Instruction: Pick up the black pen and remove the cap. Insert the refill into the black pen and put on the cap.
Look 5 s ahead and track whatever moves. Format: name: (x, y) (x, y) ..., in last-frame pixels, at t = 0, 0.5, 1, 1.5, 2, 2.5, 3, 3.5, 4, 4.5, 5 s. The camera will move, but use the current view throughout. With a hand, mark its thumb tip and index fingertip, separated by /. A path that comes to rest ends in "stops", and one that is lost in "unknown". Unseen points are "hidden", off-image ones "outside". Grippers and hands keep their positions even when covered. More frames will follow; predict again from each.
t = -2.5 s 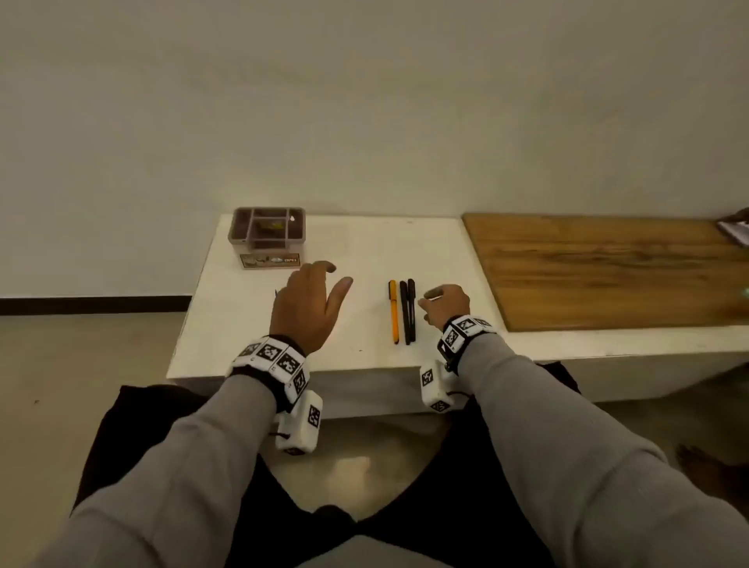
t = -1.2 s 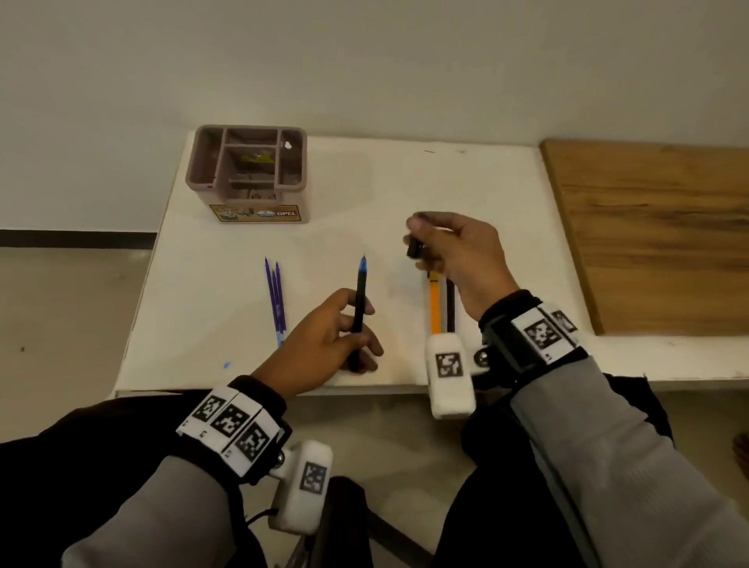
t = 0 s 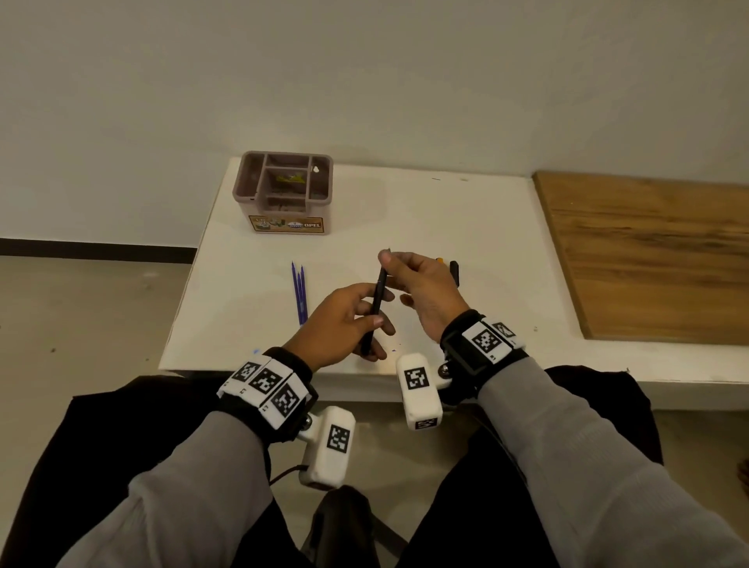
black pen barrel: (374, 309) (376, 312) (376, 311) (373, 311) (373, 311) (369, 320) (365, 321) (359, 318) (378, 322) (378, 328) (361, 303)
black and blue pen grip tip: (383, 272) (385, 274) (386, 271) (382, 267) (388, 259) (424, 230) (429, 242) (414, 252) (421, 305) stops
thin dark refill: hidden hidden hidden hidden hidden (383, 266) (376, 266) (365, 263) (388, 272) (436, 203) (435, 209)
left hand: (381, 313)/(392, 298) (383, 317)/(393, 299) (383, 317)/(392, 290) (380, 316)/(385, 281) (380, 318)/(389, 284) (370, 320)/(386, 298) (368, 321)/(381, 296) (361, 320)/(374, 292) (381, 326)/(393, 298) (386, 326)/(389, 303) (365, 303)/(371, 294)
right hand: (383, 253)/(381, 259) (386, 253)/(378, 259) (386, 259)/(379, 258) (380, 256)/(372, 251) (392, 253)/(383, 246) (425, 210)/(428, 212) (431, 227)/(442, 226) (407, 260)/(434, 254) (403, 269)/(405, 277) (432, 186)/(447, 195) (393, 215)/(402, 220)

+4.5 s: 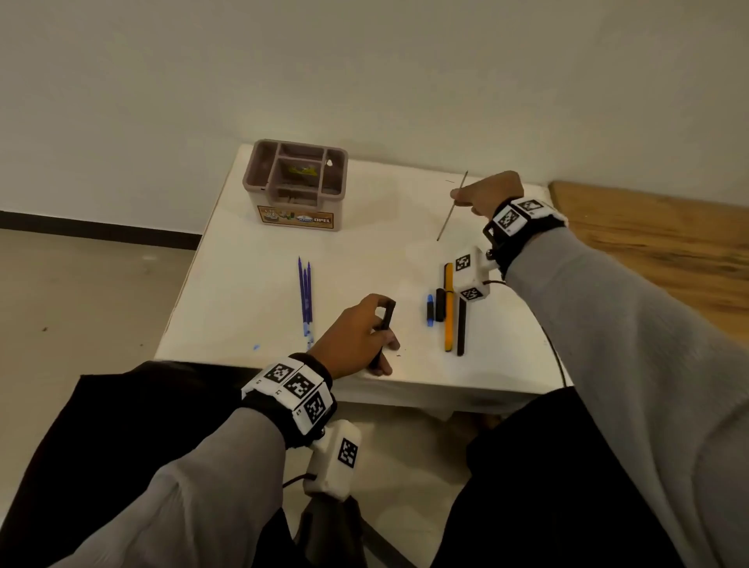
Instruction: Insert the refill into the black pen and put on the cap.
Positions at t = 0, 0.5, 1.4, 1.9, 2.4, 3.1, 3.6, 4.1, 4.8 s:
black pen barrel: (383, 331) (367, 305) (282, 294) (343, 296) (360, 305) (361, 302) (363, 303) stops
black and blue pen grip tip: (429, 309) (429, 309) (429, 309) (429, 309) (429, 309) (429, 309) (425, 304) (412, 248) (419, 243)
thin dark refill: (452, 206) (451, 212) (449, 225) stops
blue refill: (310, 296) (310, 296) (333, 292) (409, 238) (421, 241) (379, 269) (380, 271) (388, 276) (392, 273)
left hand: (393, 331)/(397, 307) (373, 305)/(380, 296) (288, 302)/(290, 294) (347, 303)/(355, 292) (365, 313)/(373, 301) (366, 311)/(372, 300) (368, 314)/(374, 302) stops
right hand: (448, 189)/(462, 199) (406, 215)/(415, 222) (322, 285)/(350, 274) (426, 226)/(425, 224) (432, 230)/(432, 228) (395, 263)/(397, 264) (417, 301)/(435, 298) (422, 240)/(409, 239) (429, 239)/(411, 238)

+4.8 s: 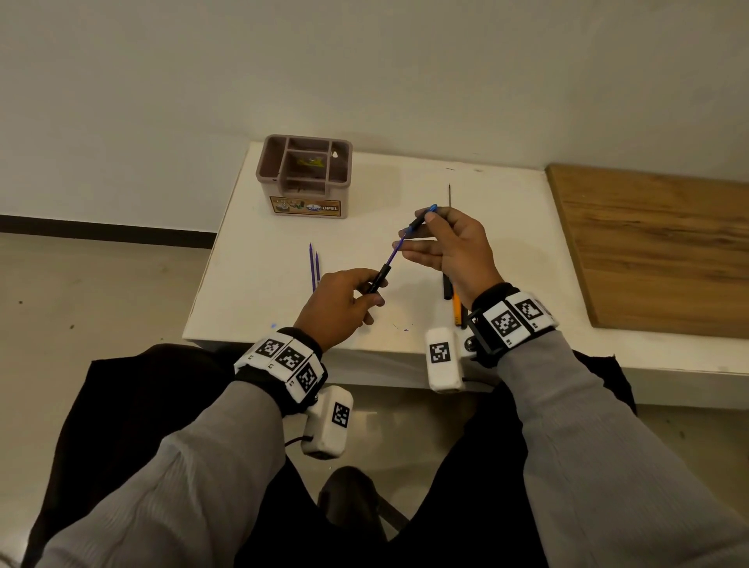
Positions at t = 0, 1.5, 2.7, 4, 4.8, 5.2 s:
black and blue pen grip tip: (420, 220) (417, 229) (417, 230) (396, 251) stops
left hand: (378, 293)/(385, 282) (375, 294)/(384, 283) (376, 294)/(389, 253) (378, 297)/(384, 258) (380, 294)/(392, 269) (381, 295)/(394, 270)
right hand: (429, 217)/(413, 217) (425, 221)/(412, 229) (427, 220)/(412, 229) (391, 252)/(393, 251) (395, 246)/(399, 240) (394, 251)/(386, 242)

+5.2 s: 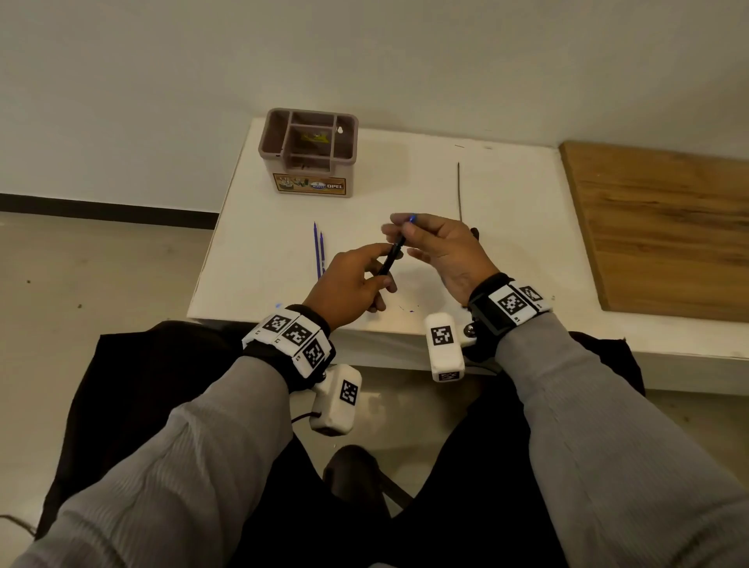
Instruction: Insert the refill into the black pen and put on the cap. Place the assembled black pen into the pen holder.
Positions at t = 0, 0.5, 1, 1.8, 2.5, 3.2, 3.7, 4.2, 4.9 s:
black pen barrel: (387, 265) (389, 262) (388, 263) (388, 271) (388, 267) (384, 274) (308, 79) (280, 121) (280, 121)
black pen cap: hidden hidden hidden (453, 257) (409, 234) (410, 231) (333, 26) (282, 90) (282, 90)
left hand: (387, 275)/(401, 250) (388, 276)/(400, 252) (385, 276)/(397, 258) (387, 291)/(394, 266) (387, 284)/(393, 262) (386, 280)/(396, 267) (359, 246)/(363, 250) (378, 270)/(396, 273) (391, 299)/(406, 303)
right hand: (401, 230)/(392, 220) (402, 226)/(392, 221) (403, 218)/(400, 221) (442, 242)/(457, 251) (408, 235)/(409, 226) (406, 237)/(405, 218) (326, 70)/(340, 16) (275, 92)/(287, 56) (446, 269)/(470, 264)

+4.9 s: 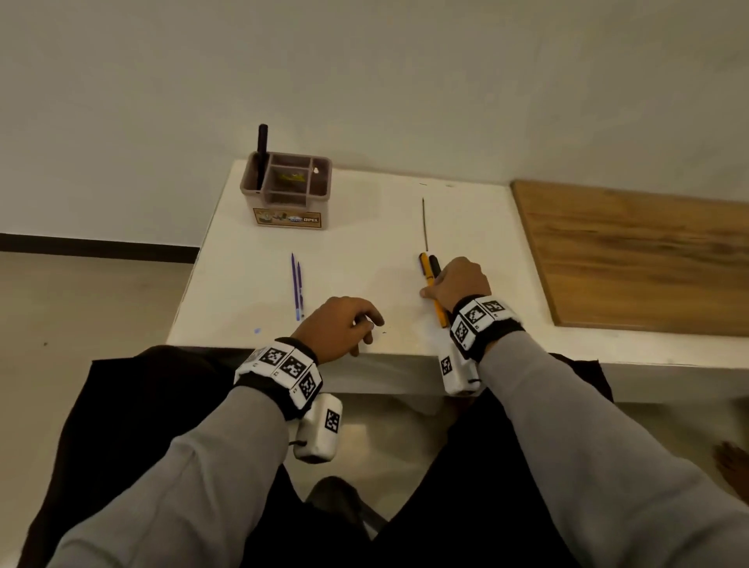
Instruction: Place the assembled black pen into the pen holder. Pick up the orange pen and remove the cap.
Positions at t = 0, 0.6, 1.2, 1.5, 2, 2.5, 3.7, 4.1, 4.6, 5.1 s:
orange pen barrel: (437, 300) (381, 292) (373, 297) (374, 316) (364, 300) (367, 304) (363, 309) (362, 310) (361, 320) (359, 316)
orange pen cap: (426, 265) (394, 249) (387, 255) (432, 235) (409, 243) (418, 291) stops
black and blue pen grip tip: hidden hidden hidden (384, 280) (366, 259) (371, 267) (374, 266) (375, 266) (403, 235) (409, 304)
left hand: (366, 321)/(380, 325) (368, 291)/(373, 293) (375, 302)/(379, 302) (377, 321)/(381, 316) (373, 304)/(373, 283) (375, 307)/(375, 289) (368, 306)/(373, 282) (369, 306)/(374, 283) (364, 316)/(376, 299) (365, 312)/(371, 293)
right hand: (415, 293)/(438, 288) (383, 284)/(383, 296) (392, 258)/(383, 253) (436, 230)/(437, 225) (401, 235)/(412, 230) (399, 256)/(404, 264) (378, 263)/(373, 257) (376, 264)/(372, 253) (410, 236)/(420, 224) (394, 307)/(406, 294)

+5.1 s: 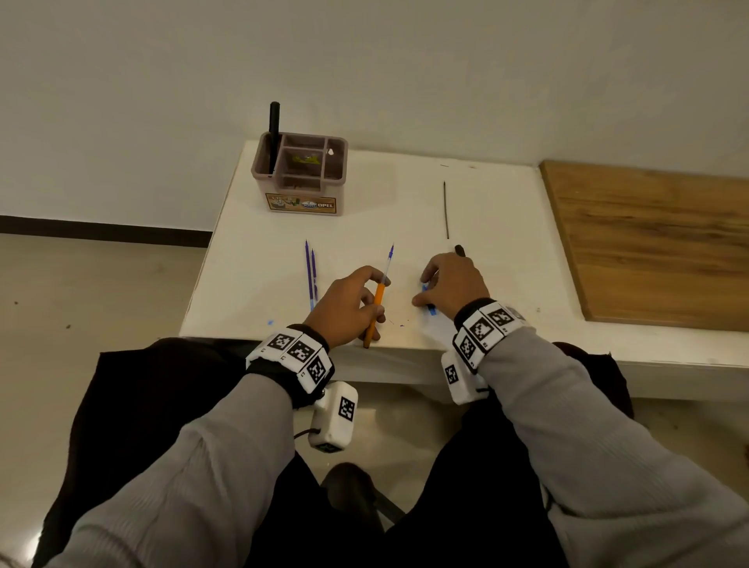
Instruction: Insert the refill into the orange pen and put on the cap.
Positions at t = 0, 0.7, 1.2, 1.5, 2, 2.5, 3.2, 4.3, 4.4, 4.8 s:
orange pen barrel: (374, 310) (374, 311) (374, 306) (308, 290) (284, 293) (345, 298) (354, 286) (361, 303) stops
black and blue pen grip tip: (428, 299) (400, 300) (400, 300) (400, 300) (400, 300) (400, 300) (400, 300) (404, 231) (397, 240) (395, 245)
white refill with blue tip: (387, 263) (436, 193) (429, 210) stops
blue refill: (315, 279) (315, 279) (315, 279) (315, 279) (333, 282) (388, 224) (366, 244) (384, 260) stops
left hand: (380, 305)/(388, 284) (382, 306)/(387, 279) (381, 302)/(387, 279) (311, 291)/(315, 272) (288, 286)/(287, 266) (352, 294)/(363, 276) (358, 281)/(368, 261) (369, 298)/(377, 272) stops
right hand: (411, 298)/(424, 285) (445, 181)/(449, 189) (418, 202)/(428, 203) (331, 260)/(345, 265) (316, 274)/(340, 269) (397, 219)/(392, 220) (381, 251)/(379, 246) (407, 228)/(413, 211) (401, 235)/(406, 216) (395, 245)/(399, 226)

